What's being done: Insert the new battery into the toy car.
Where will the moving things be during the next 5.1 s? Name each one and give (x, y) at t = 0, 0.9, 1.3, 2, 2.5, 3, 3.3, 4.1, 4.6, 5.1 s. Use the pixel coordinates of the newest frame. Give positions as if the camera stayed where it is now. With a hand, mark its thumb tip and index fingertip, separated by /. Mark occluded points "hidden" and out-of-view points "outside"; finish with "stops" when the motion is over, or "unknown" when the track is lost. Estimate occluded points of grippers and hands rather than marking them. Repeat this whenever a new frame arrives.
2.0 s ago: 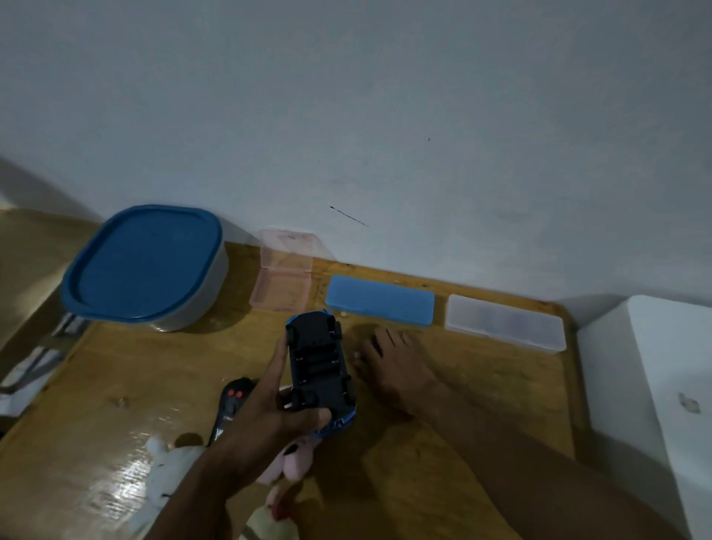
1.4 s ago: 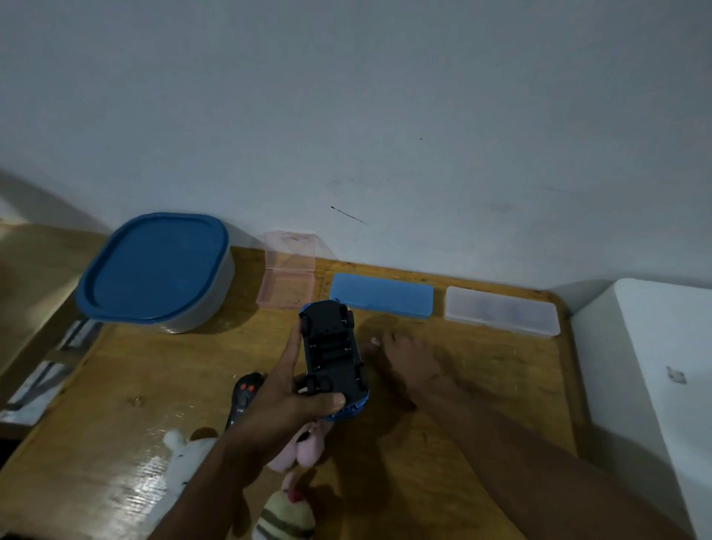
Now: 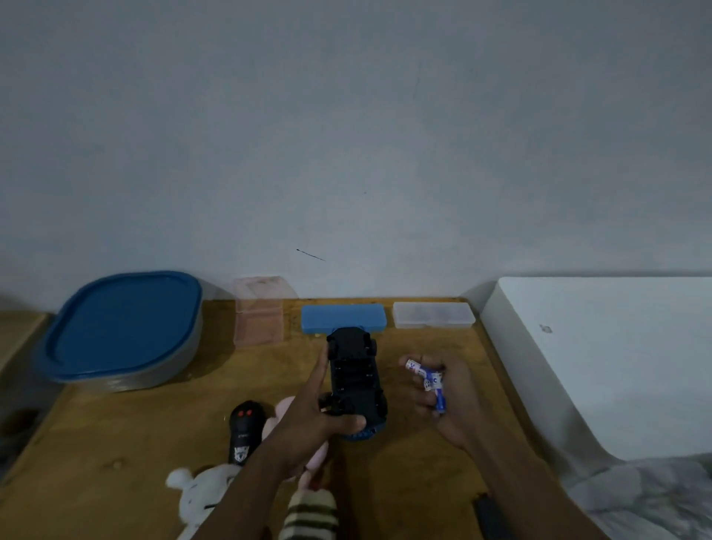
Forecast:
blue toy car: (356, 381) (358, 376) (341, 385) (344, 385) (376, 395) (372, 402) (357, 402) (356, 381) (352, 374) (340, 373)
blue AA battery: (418, 369) (364, 358) (340, 369) (342, 368) (373, 377) hidden hidden (356, 363) (352, 358) (340, 356)
blue AA battery: (438, 394) hidden hidden (416, 397) (415, 388) (366, 378) (357, 380) (358, 372) (352, 368) (339, 365)
blue AA battery: (429, 383) (398, 356) (379, 369) (420, 411) (437, 369) (383, 376) (381, 375) (375, 372) (375, 364) (350, 373)
left hand: (367, 424)/(332, 341) (369, 414)/(334, 338) (347, 429)/(321, 341) (356, 432)/(326, 349) (385, 441)/(357, 352) (378, 439)/(360, 358) (364, 441)/(342, 359) (362, 423)/(343, 347) (358, 418)/(331, 344) (348, 416)/(319, 342)
right hand: (417, 364)/(398, 364) (367, 346)/(376, 355) (350, 363)/(357, 370) (412, 370)/(404, 381) (408, 365)/(406, 363) (357, 371)/(352, 371) (351, 381)/(343, 372) (365, 369)/(350, 347) (371, 358)/(364, 344) (360, 361)/(355, 347)

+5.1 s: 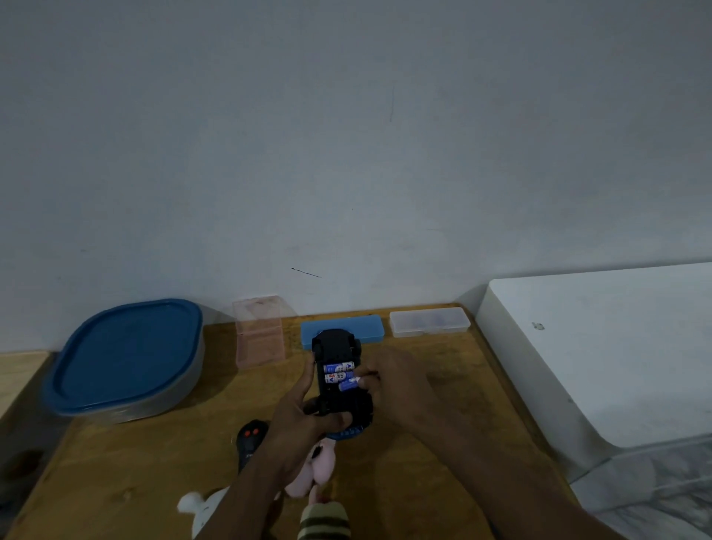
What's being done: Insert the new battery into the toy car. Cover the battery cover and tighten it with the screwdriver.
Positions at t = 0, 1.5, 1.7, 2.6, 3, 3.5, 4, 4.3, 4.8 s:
blue toy car: (340, 384) (435, 447) (448, 456) (454, 439) (437, 413) (411, 403) (411, 402) (414, 405) (428, 413)
blue AA battery: (339, 367) (434, 431) (447, 440) (451, 425) hidden hidden hidden hidden hidden
blue AA battery: (339, 376) (435, 441) (448, 451) (452, 434) hidden hidden hidden hidden hidden
blue AA battery: (350, 383) (437, 453) (450, 461) (454, 446) (436, 421) hidden hidden hidden hidden
black battery cover: (504, 514) (504, 514) (513, 513) (521, 454) (451, 400) (421, 397) (420, 396) (420, 400) (436, 410)
left hand: (351, 425)/(318, 356) (455, 494)/(420, 401) (471, 501)/(434, 411) (475, 486)/(437, 398) (441, 456)/(423, 371) (416, 445)/(386, 362) (416, 443)/(386, 360) (422, 448)/(386, 362) (425, 420)/(405, 368)
right hand: (359, 370)/(354, 357) (504, 468)/(494, 451) (510, 518)/(501, 488) (521, 447)/(505, 435) (452, 383)/(436, 364) (422, 381)/(405, 364) (423, 383)/(406, 366) (419, 385)/(405, 367) (432, 397)/(442, 368)

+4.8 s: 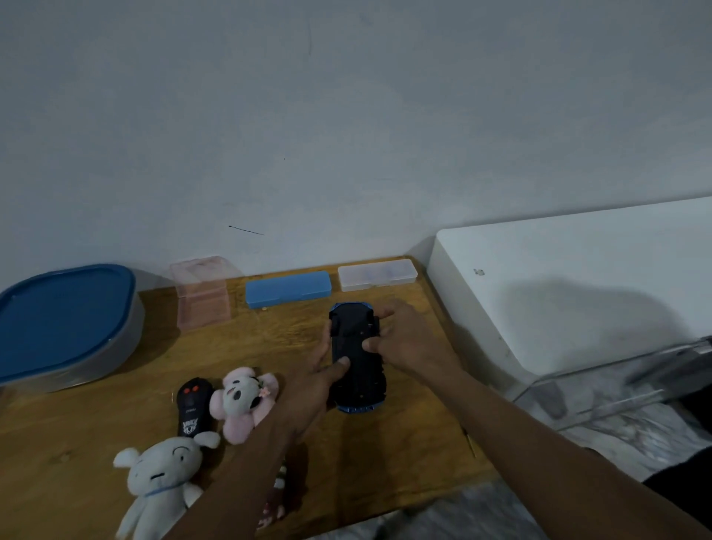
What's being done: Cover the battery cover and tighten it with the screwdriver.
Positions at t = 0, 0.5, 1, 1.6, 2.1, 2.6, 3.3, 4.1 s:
blue toy car: (357, 357) (384, 375) (402, 391) (389, 355) (379, 346) (377, 343) (375, 341) (375, 358)
black battery cover: (356, 352) (385, 369) (406, 385) (394, 349) (382, 340) (380, 337) (378, 336) (377, 351)
small black screwdriver: (468, 442) hidden hidden (426, 306) (405, 300) (402, 298) (405, 299) (398, 301)
left hand: (353, 363)/(336, 317) (380, 378)/(375, 336) (402, 395)/(382, 355) (387, 358)/(371, 319) (376, 350)/(360, 309) (373, 346)/(358, 306) (370, 344)/(352, 304) (370, 359)/(354, 319)
right hand: (362, 342)/(373, 314) (388, 359)/(401, 338) (460, 409)/(459, 405) (423, 297)/(431, 288) (403, 291)/(412, 286) (399, 289)/(408, 285) (401, 288)/(411, 291) (381, 297)/(377, 300)

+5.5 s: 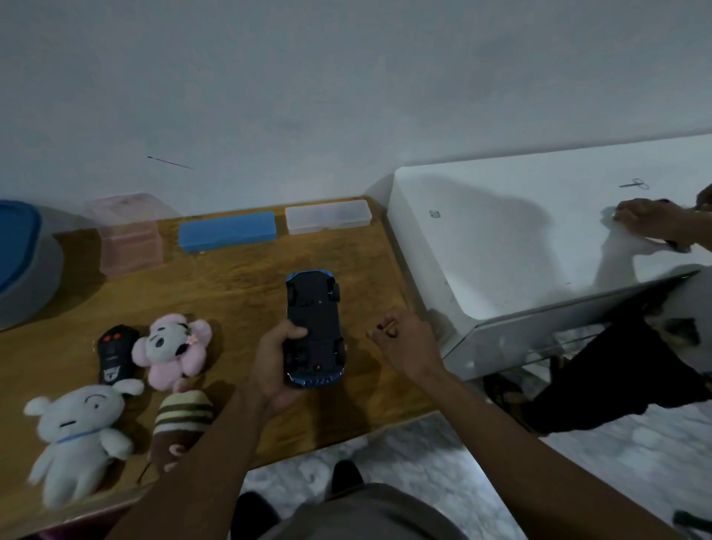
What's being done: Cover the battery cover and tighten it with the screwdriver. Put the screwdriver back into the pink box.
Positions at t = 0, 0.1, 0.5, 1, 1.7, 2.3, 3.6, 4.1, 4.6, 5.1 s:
blue toy car: (314, 328) (319, 330) (303, 331) (298, 335) (289, 337) stops
small black screwdriver: (386, 327) (386, 327) (383, 322) (389, 324) (346, 283) (128, 231) (120, 249) stops
small pink box: (130, 241) (130, 241) (130, 241) (130, 241) (130, 241) (130, 241) (122, 243) (120, 246) (112, 241) (66, 251)
left hand: (313, 330)/(335, 315) (304, 325)/(339, 315) (304, 326)/(325, 311) (331, 332)/(288, 329) (282, 306)/(246, 295) (104, 266)/(90, 239) (106, 253)/(115, 245) (98, 256)/(99, 255) (89, 258)/(99, 249) outside/(3, 285)
right hand: (367, 328)/(378, 327) (367, 330)/(377, 328) (364, 325)/(374, 323) (372, 326)/(381, 324) (344, 287)/(337, 290) (146, 232)/(135, 235) (137, 219)/(137, 201) (139, 250)/(144, 247) (133, 249)/(139, 241) (53, 278)/(75, 266)

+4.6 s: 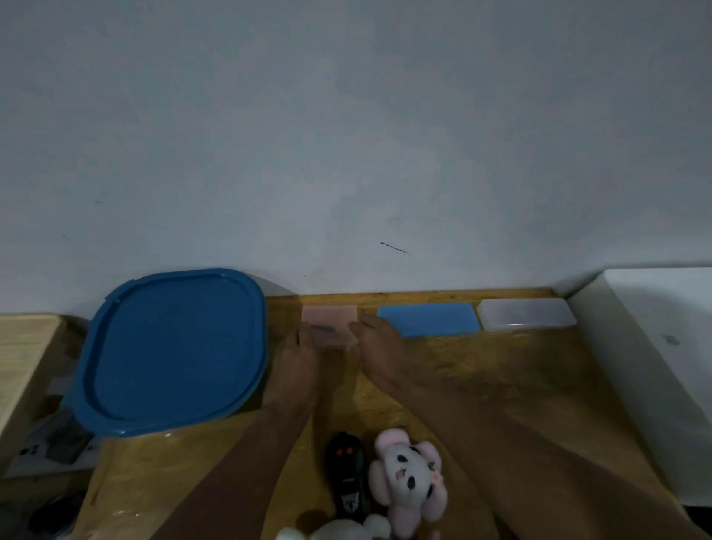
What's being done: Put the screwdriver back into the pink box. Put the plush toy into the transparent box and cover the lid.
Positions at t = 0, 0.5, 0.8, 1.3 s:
small pink box: (329, 326) (343, 367) stops
blue container lid: (171, 351) (171, 351) (171, 351) (197, 358)
left hand: (310, 345)/(314, 332) (309, 431)/(301, 416) (236, 524)/(212, 481) (97, 439)/(54, 408)
right hand: (354, 340)/(352, 326) (364, 419)/(367, 395) (329, 493)/(334, 457) (254, 391)/(265, 398)

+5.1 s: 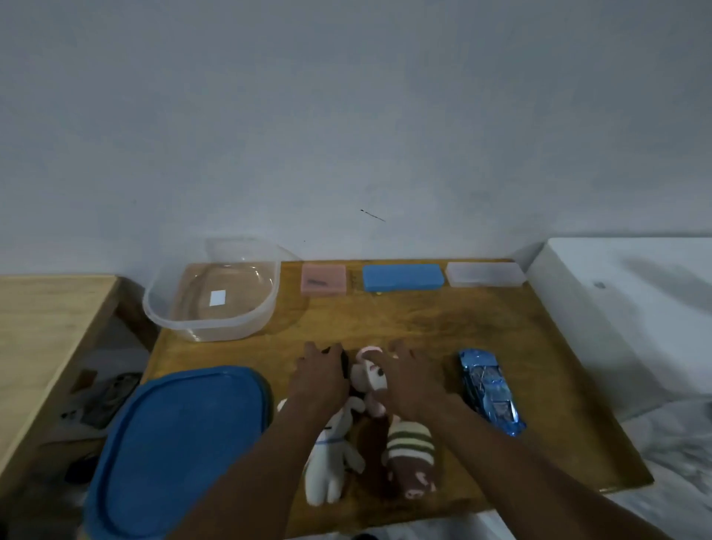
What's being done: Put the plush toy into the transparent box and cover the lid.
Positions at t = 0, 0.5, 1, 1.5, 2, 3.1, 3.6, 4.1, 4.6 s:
black toy remote: (336, 360) (339, 341) (242, 264) (175, 262) (202, 267) (203, 285) (203, 285) (203, 285) hidden
pink flower plush: (374, 376) (377, 356) (302, 274) (214, 267) (230, 267) (244, 279) stops
white dog plush: (332, 445) (332, 445) (332, 445) (332, 445) (332, 445) (332, 445) (319, 424) (311, 408) (176, 264)
striped brown plush: (411, 455) (411, 455) (411, 455) (411, 455) (411, 455) (411, 455) (397, 441) (384, 414) (260, 271)
left hand: (345, 376)/(339, 356) (352, 349)/(343, 326) (252, 288)/(247, 245) (183, 282)/(183, 247) (206, 277)/(211, 259) (274, 319)/(263, 296) (348, 460)/(333, 401) (338, 443)/(336, 391) (200, 304)/(200, 254)
right hand: (373, 391)/(363, 351) (381, 371)/(365, 336) (309, 285)/(298, 251) (223, 274)/(216, 252) (235, 276)/(231, 250) (295, 313)/(301, 287) (383, 466)/(395, 415) (372, 442)/(380, 384) (243, 283)/(247, 243)

